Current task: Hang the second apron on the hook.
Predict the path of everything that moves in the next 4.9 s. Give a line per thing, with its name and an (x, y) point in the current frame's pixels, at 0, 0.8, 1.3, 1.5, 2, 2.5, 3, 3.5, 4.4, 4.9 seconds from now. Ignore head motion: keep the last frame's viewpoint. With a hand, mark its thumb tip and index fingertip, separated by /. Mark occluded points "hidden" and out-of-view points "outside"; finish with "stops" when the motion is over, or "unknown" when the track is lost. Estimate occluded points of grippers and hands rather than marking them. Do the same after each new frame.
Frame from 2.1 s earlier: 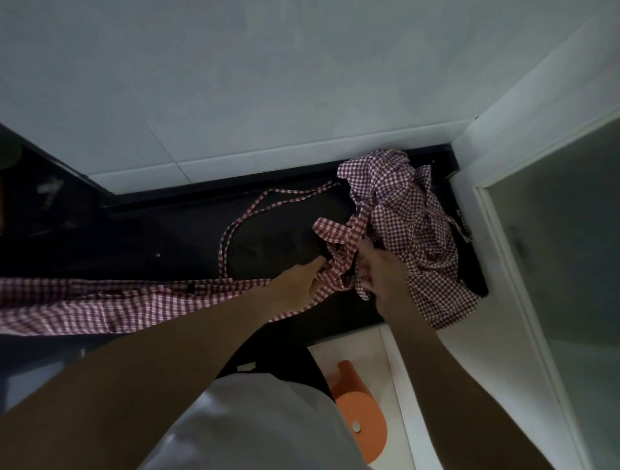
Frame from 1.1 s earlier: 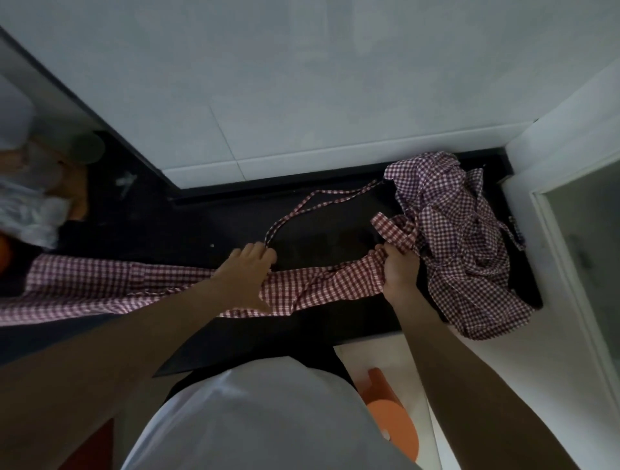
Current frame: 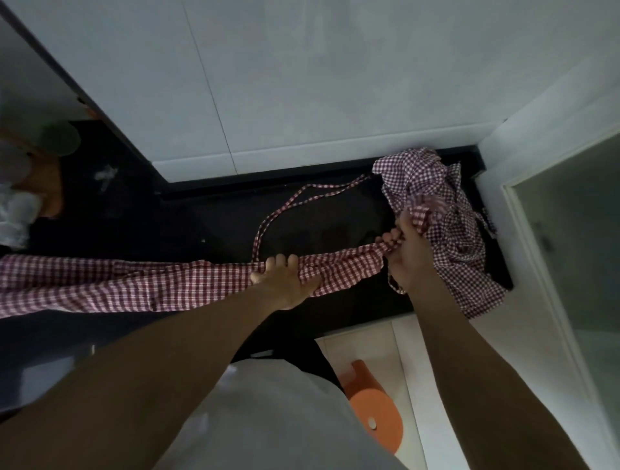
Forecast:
red and white checked apron: (208, 284) (184, 277) (191, 284) (191, 284) (189, 282) (175, 283) (145, 281) (124, 276) (134, 283) (133, 285)
left hand: (318, 277)/(293, 257) (311, 284)/(296, 267) (299, 279)/(294, 263) (297, 279)/(294, 262) (293, 279)/(301, 256) (292, 270)/(285, 262) (253, 251)/(284, 264) (264, 277)/(257, 265) (248, 252)/(245, 260) (232, 256)/(224, 253)
right hand: (397, 215)/(395, 227) (314, 293)/(316, 273) (339, 283)/(345, 253) (337, 282)/(349, 248) (341, 281)/(341, 266) (302, 262)/(300, 252) (273, 265)/(272, 257) (250, 293)/(243, 259) (275, 276)/(289, 255) (278, 263)/(283, 254)

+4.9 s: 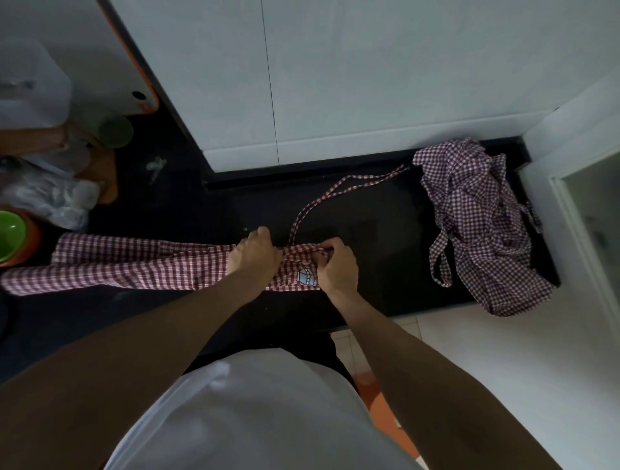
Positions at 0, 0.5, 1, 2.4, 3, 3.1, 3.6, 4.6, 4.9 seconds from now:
red and white checked apron: (184, 267) (244, 267) (269, 252) (240, 240) (237, 239) (237, 240) (240, 249) (309, 234) (321, 245)
left hand: (274, 243)/(267, 240) (330, 245)/(330, 247) (366, 254)/(368, 243) (297, 218)/(301, 211) (296, 252)/(301, 251) (288, 256)/(296, 250) (316, 237)/(315, 244) (302, 249)/(292, 219) (301, 238)/(297, 221)
right hand: (318, 252)/(322, 243) (362, 229)/(370, 222) (389, 241)/(392, 235) (317, 236)/(316, 227) (350, 257)/(359, 232) (324, 280)/(345, 241) (322, 261)/(348, 232) (386, 227)/(396, 213) (385, 226)/(391, 212)

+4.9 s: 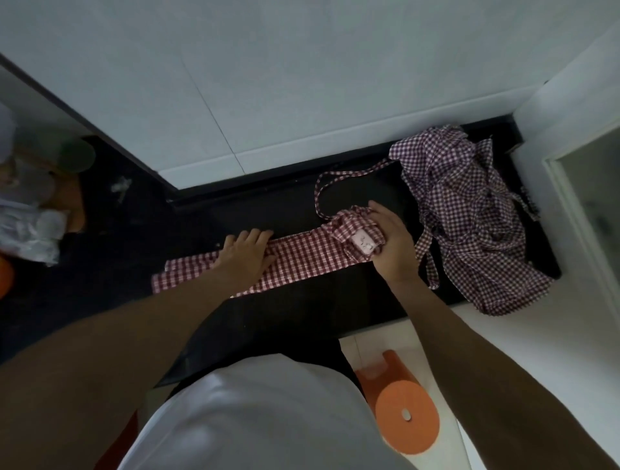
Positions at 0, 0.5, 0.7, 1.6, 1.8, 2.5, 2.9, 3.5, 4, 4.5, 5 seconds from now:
red and white checked apron: (295, 256) (286, 257) (257, 255) (257, 265) (264, 260) (295, 273) (284, 269) (285, 255) (302, 272) (308, 268) (317, 265)
left hand: (275, 251)/(271, 231) (273, 248)/(269, 220) (324, 272)/(314, 212) (305, 258)/(305, 240) (319, 252)/(319, 246) (308, 241)/(288, 233) (288, 234)/(267, 234) (299, 262)/(277, 238) (281, 267)/(271, 263) (305, 283)/(285, 271) (292, 281)/(284, 277)
right hand: (361, 231)/(368, 214) (315, 267)/(319, 220) (310, 270)/(317, 219) (330, 239)/(354, 237) (326, 238)/(340, 232) (302, 254)/(317, 255) (296, 281)/(315, 229) (295, 271)/(304, 264) (340, 257)/(339, 259) (330, 252)/(336, 230) (344, 251)/(355, 233)

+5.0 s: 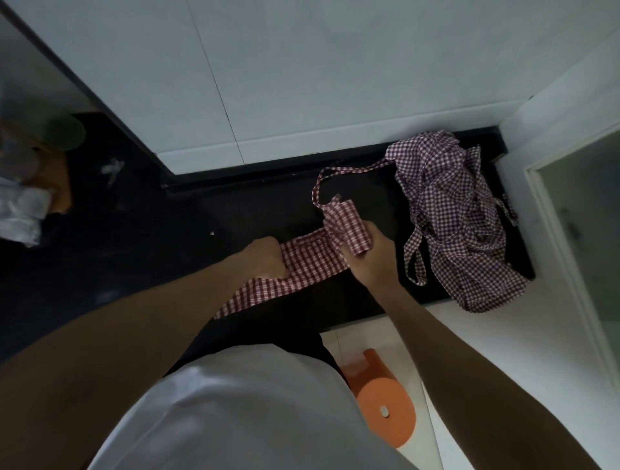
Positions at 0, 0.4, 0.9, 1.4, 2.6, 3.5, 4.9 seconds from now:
red and white checked apron: (312, 257) (313, 254) (287, 262) (288, 265) (346, 219) (346, 230) (307, 216)
left hand: (287, 272)/(279, 268) (280, 247)/(267, 255) (275, 254)/(263, 260) (273, 275)/(260, 274) (342, 176)/(368, 203) (319, 239)/(348, 210) (290, 216)/(309, 178)
right hand: (340, 245)/(351, 227) (351, 238)/(362, 218) (296, 262)/(297, 240) (300, 259)/(326, 242) (358, 234)/(359, 213) (380, 199)/(369, 159) (364, 203)/(356, 200)

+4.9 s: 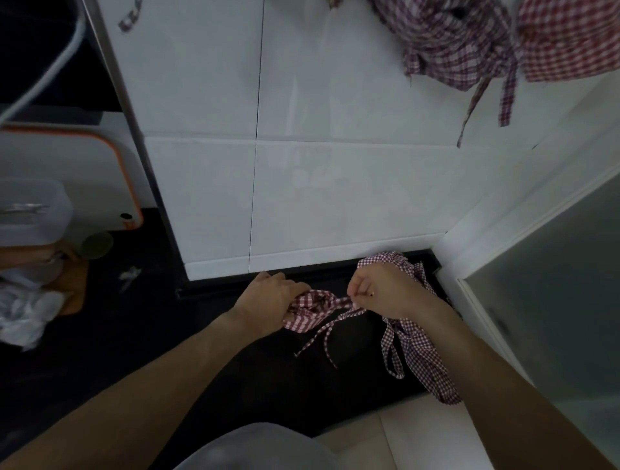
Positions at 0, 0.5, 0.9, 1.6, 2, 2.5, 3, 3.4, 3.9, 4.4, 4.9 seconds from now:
red and white checked apron: (312, 309) (338, 328) (317, 273) (300, 252) (312, 265) (323, 258) (318, 257) (309, 276) (304, 341) (298, 329) (302, 345)
left hand: (297, 311)/(311, 282) (319, 326)/(346, 272) (315, 282)/(306, 267) (295, 243)/(291, 246) (307, 250)/(305, 255) (295, 259)/(289, 287) (311, 300)/(326, 300) (303, 281)/(303, 306) (296, 331)/(279, 345) (284, 322)/(279, 354) (299, 318)/(298, 331)
right hand: (354, 298)/(350, 296) (332, 289)/(337, 279) (341, 263)/(348, 259) (329, 260)/(326, 267) (320, 265)/(317, 274) (337, 256)/(330, 272) (328, 261)/(320, 273) (299, 292)/(294, 303) (314, 314)/(311, 337) (290, 337)/(292, 310) (284, 343)/(288, 333)

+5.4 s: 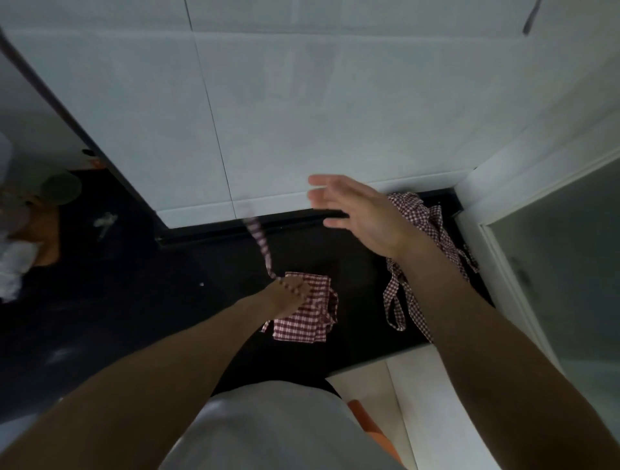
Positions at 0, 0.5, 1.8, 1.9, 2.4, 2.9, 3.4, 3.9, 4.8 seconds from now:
red and white checked apron: (305, 310) (304, 315) (315, 319) (315, 321) (314, 318) (310, 319) (306, 312) (310, 312) (312, 311)
left hand: (306, 285)/(304, 291) (307, 290)/(314, 292) (313, 295)/(316, 274) (314, 295)/(320, 278) (310, 293)/(304, 290) (308, 296)/(312, 290) (308, 294)/(302, 292) (308, 295)/(298, 292) (285, 293)/(276, 293)
right hand: (322, 188)/(307, 189) (305, 321)/(306, 311) (316, 294)/(310, 289) (316, 297)/(308, 290) (317, 282)/(310, 290) (320, 292)/(315, 297) (306, 305)/(314, 305) (321, 300)/(319, 311) (345, 312)/(348, 320)

